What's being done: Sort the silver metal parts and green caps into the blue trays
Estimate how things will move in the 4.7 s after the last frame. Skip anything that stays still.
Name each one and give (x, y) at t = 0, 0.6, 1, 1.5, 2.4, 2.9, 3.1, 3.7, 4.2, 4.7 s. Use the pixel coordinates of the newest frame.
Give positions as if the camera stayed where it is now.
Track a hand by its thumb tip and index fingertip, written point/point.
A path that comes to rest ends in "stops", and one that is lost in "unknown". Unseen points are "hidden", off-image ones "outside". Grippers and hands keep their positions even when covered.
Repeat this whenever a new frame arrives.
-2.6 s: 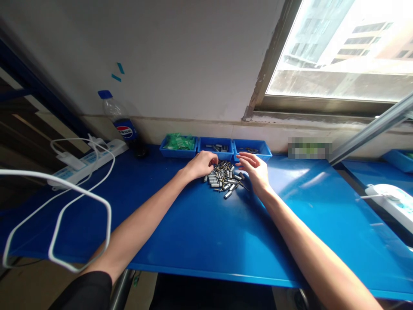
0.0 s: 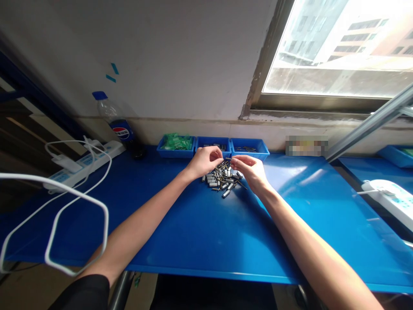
left hand: (223, 161)/(223, 160) (209, 166)/(216, 163) (219, 160)/(223, 158) (228, 162)/(224, 162) (211, 164)/(219, 162) (227, 159)/(224, 157) (230, 161)/(226, 160) (213, 168)/(217, 165) stops
right hand: (234, 159)/(233, 158) (242, 155)/(242, 151) (238, 156)/(237, 153) (230, 162)/(230, 159) (242, 155)/(242, 151) (233, 159)/(231, 157) (230, 161)/(229, 160) (244, 155)/(246, 147) (241, 156)/(241, 152) (240, 156)/(239, 154)

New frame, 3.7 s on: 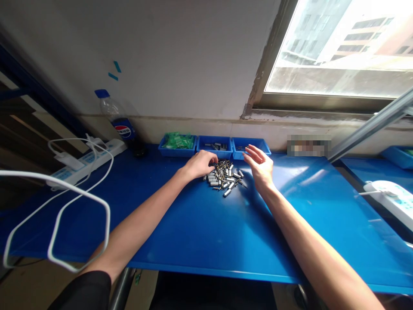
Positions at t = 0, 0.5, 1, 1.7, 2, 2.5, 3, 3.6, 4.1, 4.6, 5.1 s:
small dark metal pin: hidden hidden hidden hidden hidden (224, 159) (226, 162) (233, 158) hidden hidden hidden
left hand: (214, 167)/(218, 164) (212, 167)/(219, 165) (212, 165)/(218, 161) (210, 166)/(216, 162) (208, 163)/(214, 161) (221, 159)/(225, 159) (221, 164)/(225, 161) (221, 165)/(222, 161) (215, 164)/(222, 162) (212, 162)/(219, 162) (226, 162)/(230, 156)
right hand: (245, 154)/(247, 147) (243, 155)/(242, 151) (241, 155)/(241, 153) (242, 155)/(239, 155) (241, 155)/(239, 155) (234, 159)/(232, 156) (229, 164)/(227, 162) (237, 158)/(236, 155) (242, 157)/(243, 148) (240, 157)/(240, 152) (231, 162)/(229, 161)

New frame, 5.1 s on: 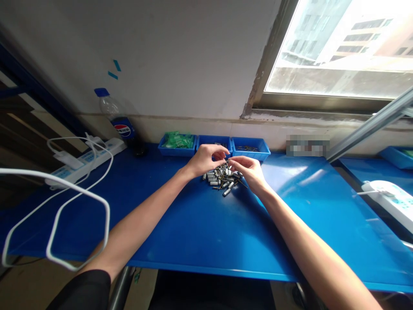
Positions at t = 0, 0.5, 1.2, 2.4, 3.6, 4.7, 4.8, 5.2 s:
left hand: (226, 161)/(230, 156) (214, 164)/(224, 164) (214, 158)/(220, 156) (214, 166)/(221, 165) (217, 165)/(222, 162) (226, 160)/(229, 153) (227, 161)/(229, 154) (227, 164)/(228, 159)
right hand: (231, 161)/(229, 161) (241, 155)/(243, 147) (239, 157)/(237, 153) (243, 154)/(242, 150) (243, 154)/(243, 149) (235, 159)/(233, 156) (232, 161)/(230, 159) (229, 165)/(226, 162)

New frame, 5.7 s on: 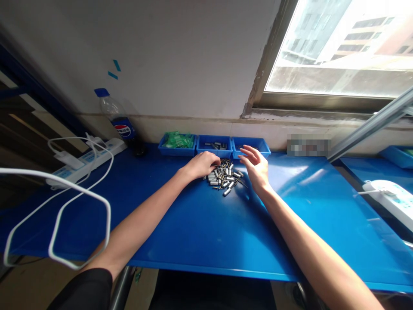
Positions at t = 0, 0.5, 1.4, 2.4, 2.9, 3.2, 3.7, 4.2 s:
left hand: (214, 166)/(220, 167) (217, 161)/(224, 158) (223, 166)/(224, 157) (210, 169)/(219, 167) (225, 162)/(230, 154) (226, 163)/(231, 155) (211, 168)/(217, 163) (215, 161)/(221, 159)
right hand: (242, 157)/(244, 147) (239, 157)/(239, 152) (235, 159)/(234, 155) (238, 158)/(237, 153) (231, 161)/(230, 157) (230, 163)/(227, 160) (244, 156)/(244, 149) (243, 157)/(240, 154)

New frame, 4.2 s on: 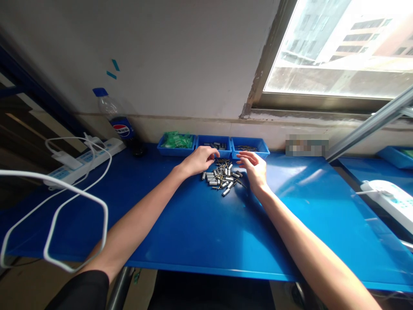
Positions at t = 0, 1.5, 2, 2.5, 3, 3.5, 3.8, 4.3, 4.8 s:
left hand: (214, 161)/(220, 159) (212, 166)/(222, 166) (217, 158)/(225, 157) (227, 162)/(229, 153) (228, 162)/(229, 153) (213, 166)/(220, 167) (211, 164)/(218, 165) (218, 163)/(221, 164) (225, 160)/(226, 160)
right hand: (242, 157)/(239, 154) (240, 155)/(241, 149) (238, 156)/(237, 152) (229, 162)/(227, 159) (232, 160)/(231, 158) (241, 155)/(243, 149) (240, 155)/(240, 151) (238, 157)/(237, 153) (233, 158)/(232, 157)

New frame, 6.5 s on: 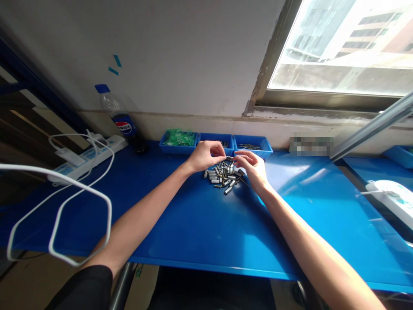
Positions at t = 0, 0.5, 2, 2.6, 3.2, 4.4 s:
small dark metal pin: (230, 157) (244, 147) hidden hidden hidden hidden
small dark metal pin: hidden hidden (230, 155) (245, 147) hidden hidden
left hand: (226, 158)/(225, 158) (223, 159)/(230, 158) (227, 152)/(226, 148) (212, 164)/(219, 162) (220, 154)/(223, 153) (211, 165)/(219, 163)
right hand: (237, 157)/(235, 154) (245, 152)/(246, 149) (235, 157)/(234, 153) (246, 152)/(248, 146) (242, 154)/(241, 152) (246, 152)/(247, 148)

